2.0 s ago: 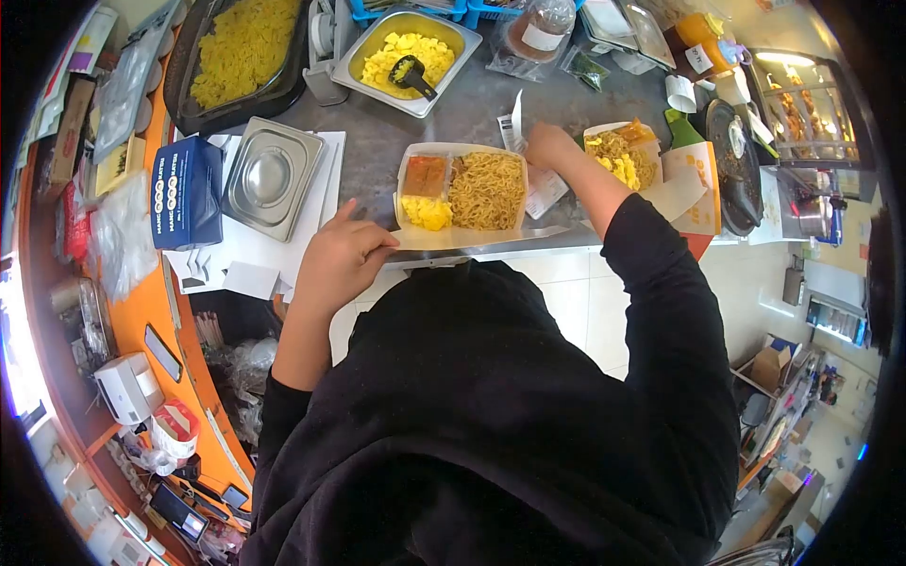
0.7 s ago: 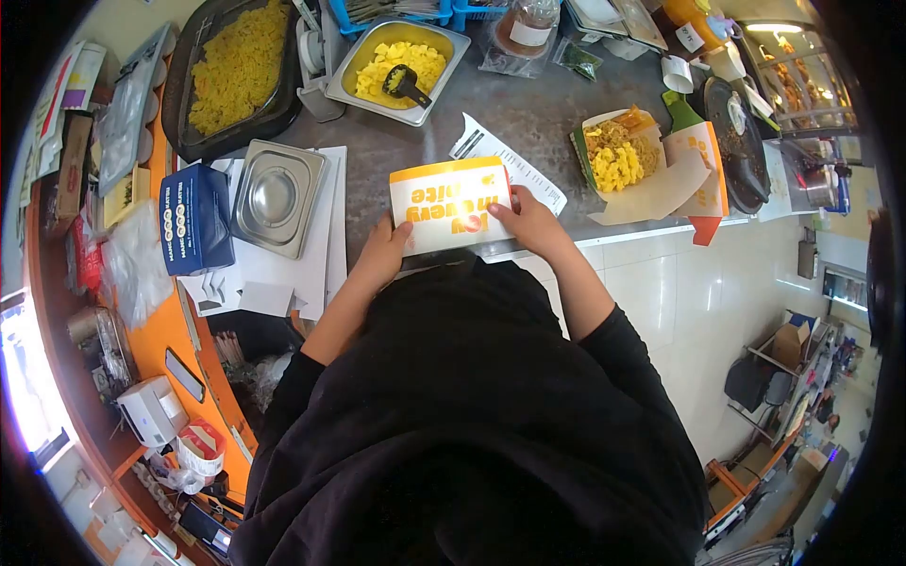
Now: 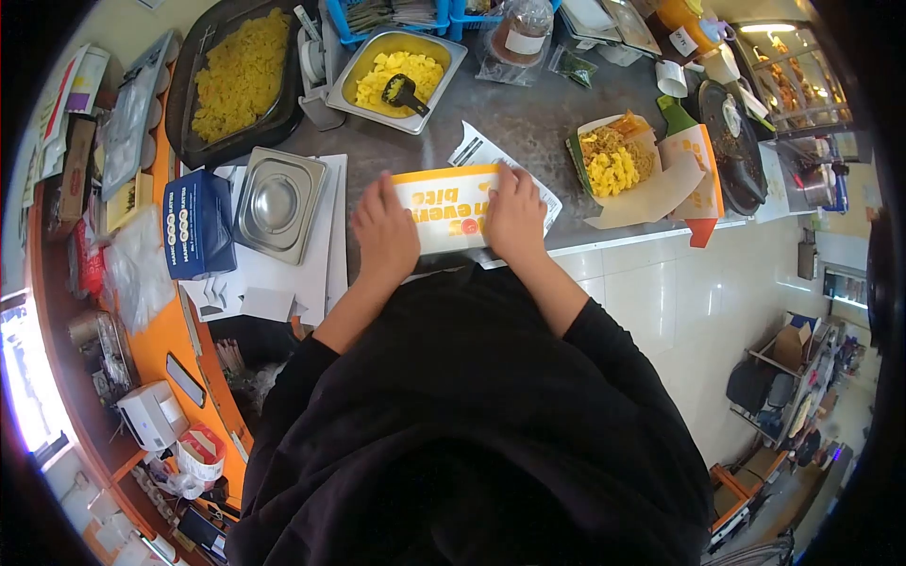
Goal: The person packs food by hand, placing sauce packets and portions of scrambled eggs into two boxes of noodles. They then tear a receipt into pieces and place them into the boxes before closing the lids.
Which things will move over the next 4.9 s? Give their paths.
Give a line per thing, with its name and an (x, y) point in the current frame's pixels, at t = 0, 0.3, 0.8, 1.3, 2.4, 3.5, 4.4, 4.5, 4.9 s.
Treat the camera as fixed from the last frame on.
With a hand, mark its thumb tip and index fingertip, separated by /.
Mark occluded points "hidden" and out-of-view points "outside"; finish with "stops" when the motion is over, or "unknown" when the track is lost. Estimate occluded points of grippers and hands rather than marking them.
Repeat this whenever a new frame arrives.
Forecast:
printed takeaway noodle box: (447, 209) (456, 214) (459, 213) (454, 220) (418, 239) stops
curled strip of order labels: (671, 78) (671, 78) (671, 78) (670, 72) (485, 160) (350, 190) (290, 190) (290, 164) (377, 153)
white order sticker: hidden hidden hidden hidden (595, 494) (200, 370) (424, 186) (427, 183) (442, 203)
left hand: (411, 206)/(387, 182) (443, 209)/(432, 173) (459, 231)/(438, 167) (467, 253)/(434, 169) (367, 134)/(479, 128) (389, 204)/(425, 209) (261, 174)/(292, 186) (308, 163)/(322, 191) (403, 153)/(422, 168)
right hand: (496, 190)/(506, 173) (462, 187)/(467, 178) (490, 164)/(493, 143) (688, 63)/(677, 64) (520, 228)/(529, 94) (431, 233)/(429, 190) (452, 173)/(444, 132) (452, 178)/(440, 138) (455, 196)/(447, 155)

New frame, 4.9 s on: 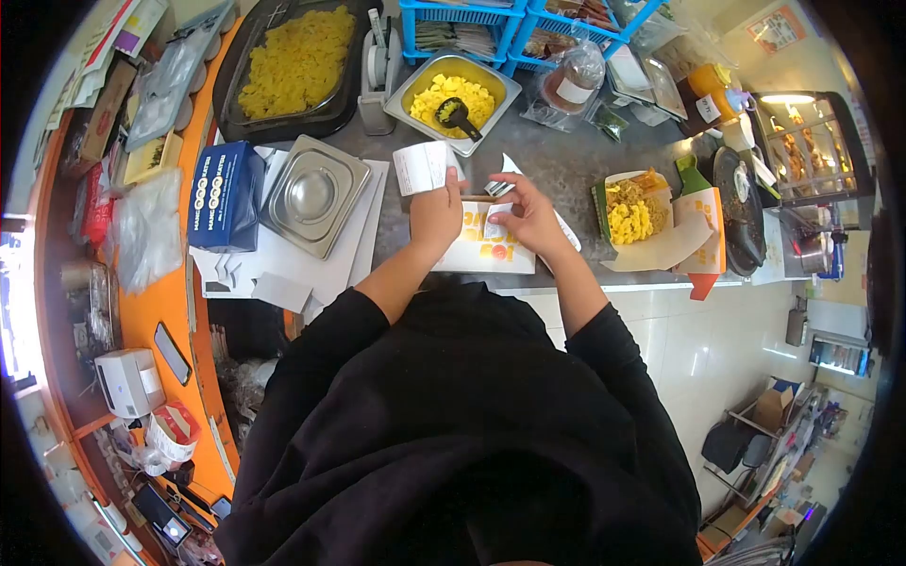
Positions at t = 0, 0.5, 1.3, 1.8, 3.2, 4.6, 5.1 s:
curled strip of order labels: (425, 167) (428, 165) (412, 158) (448, 214) (459, 203) (488, 233) (490, 228)
white order sticker: (497, 221) (487, 202) (484, 216) stops
left hand: (452, 171)/(463, 190) (456, 172)/(465, 204) (375, 145)/(409, 144) (403, 187)/(461, 172) (456, 172)/(480, 162) (465, 180)/(505, 213) (460, 173)/(505, 204)
right hand: (492, 221)/(491, 182) (484, 203)/(495, 173) (529, 149)/(531, 145) (496, 268)/(502, 262) (498, 264)/(504, 213) (525, 239)/(527, 207) (525, 227)/(536, 214)

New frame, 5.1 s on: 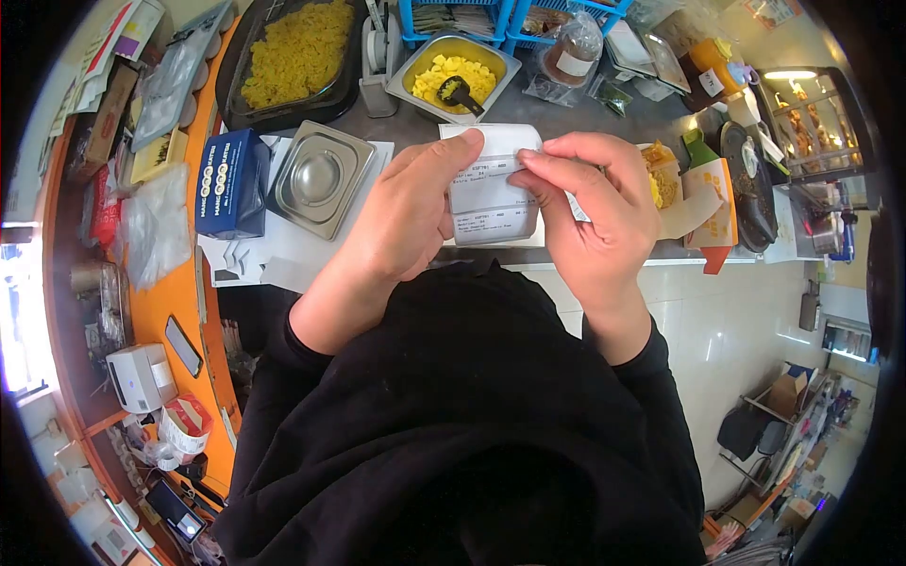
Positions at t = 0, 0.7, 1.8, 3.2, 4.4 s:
curled strip of order labels: (490, 181) (485, 181) (372, 143) (528, 227) (492, 168)
white order sticker: (490, 183) (481, 184) (525, 182) hidden hidden
left hand: (456, 128)/(505, 160) (463, 140)/(506, 149) (339, 127)/(361, 116) (531, 210)/(516, 201) (493, 174)/(484, 165)
right hand: (526, 180)/(535, 162) (522, 186)/(535, 178) (525, 178)/(521, 143) (544, 190)/(540, 172) (600, 108)/(606, 106)

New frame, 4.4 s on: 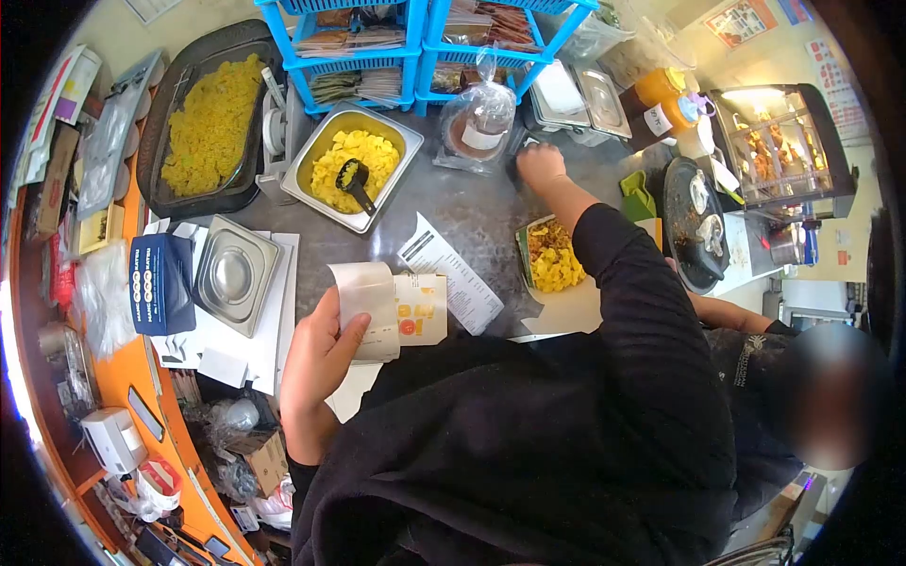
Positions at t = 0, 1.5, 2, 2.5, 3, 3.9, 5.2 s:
curled strip of order labels: (367, 306) (367, 336) (434, 312) (525, 297) (524, 273) (584, 286) (601, 312)
white order sticker: hidden (365, 358) (436, 335) (533, 314) (614, 329) hidden hidden
left hand: (366, 315)/(360, 301) (327, 298)/(367, 307) (424, 284)/(449, 303) (523, 267)/(521, 302) (542, 256)/(525, 272) (579, 319)/(576, 309) (613, 288)/(609, 235)
right hand: (524, 165)/(531, 162) (391, 383)/(406, 349) (466, 336)/(471, 323) (552, 322)/(569, 318) (621, 338)/(637, 331) (617, 307)/(617, 289) (628, 337)/(638, 304)

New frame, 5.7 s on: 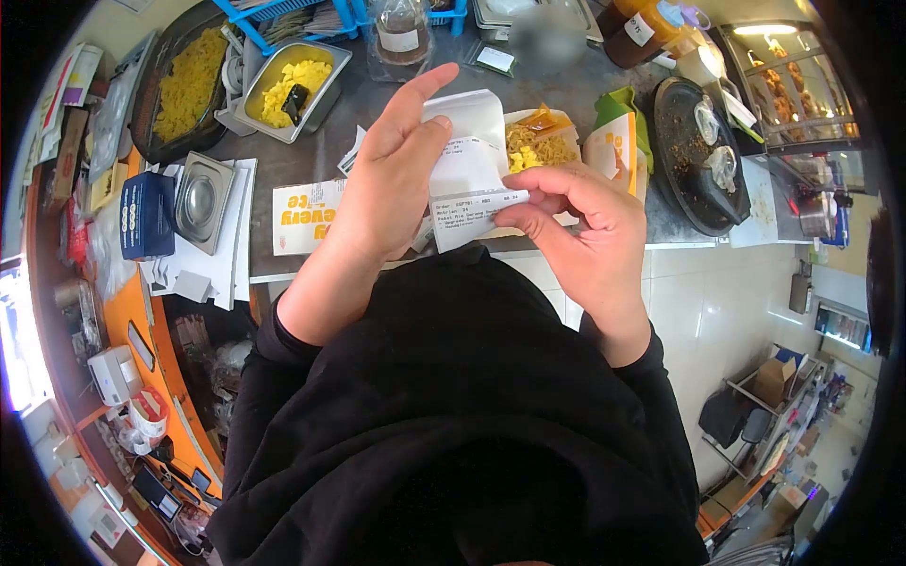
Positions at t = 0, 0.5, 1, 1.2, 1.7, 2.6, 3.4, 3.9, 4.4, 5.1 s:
printed takeaway noodle box: (542, 144) (542, 144) (542, 144) (542, 144) (542, 144) (542, 144) (542, 144) (499, 175) (484, 195) (491, 183)
curled strip of order labels: (466, 163) (469, 160) (470, 159) (469, 151) (459, 143) (439, 133) (386, 93) stops
white order sticker: (476, 216) (473, 211) (474, 210) (473, 208) (543, 216) (617, 228) (592, 184) (531, 242) hidden hidden
left hand: (443, 123)/(454, 80) (440, 120)/(454, 78) (429, 122)/(437, 76) (414, 114)/(429, 59) (397, 105)/(406, 55) (440, 132)/(471, 103) (465, 183)/(434, 192) (422, 193)/(412, 194) (420, 202)/(418, 210) (414, 200)/(425, 159)
right hand: (518, 209)/(513, 180) (514, 215)/(511, 183) (518, 211)/(513, 182) (525, 206)/(517, 192) (526, 224)/(520, 228) (626, 231)/(609, 202) (596, 190)/(582, 156) (528, 249)/(522, 217) (541, 211)/(543, 213) (539, 265)/(546, 231)

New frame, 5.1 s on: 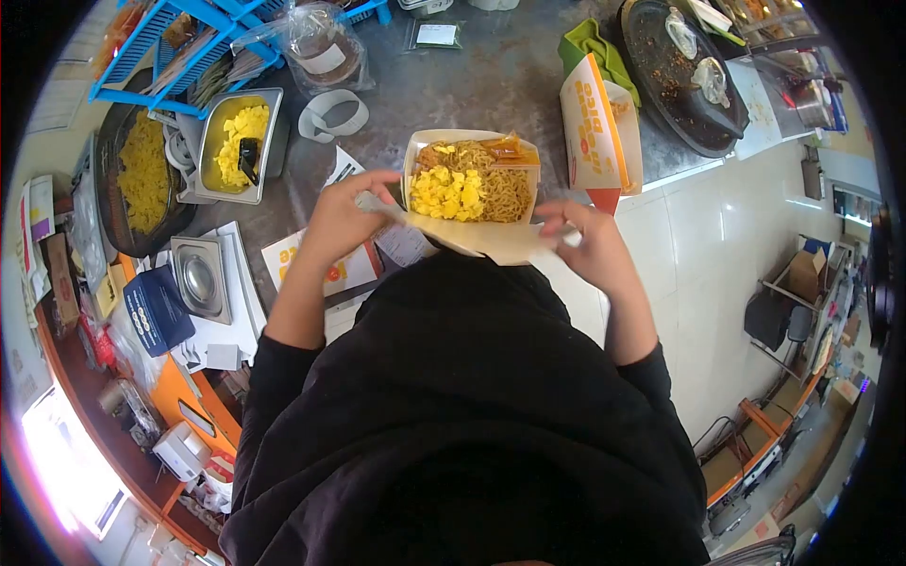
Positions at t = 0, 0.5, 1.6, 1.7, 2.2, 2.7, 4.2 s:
printed takeaway noodle box: (470, 184) (472, 175) (471, 173) (470, 173) (476, 174) (474, 182) (299, 249)
left hand: (397, 224)/(394, 176) (423, 180)/(401, 162) (429, 147)/(415, 118) (435, 149)/(417, 120) (468, 161)/(458, 124) (478, 156)/(453, 144) (314, 304)/(274, 320)
right hand: (544, 251)/(542, 214) (509, 177)/(539, 166) (509, 145)/(517, 122) (507, 148)/(518, 125) (493, 144)/(503, 122) (473, 139)/(492, 149) (374, 193)/(382, 161)

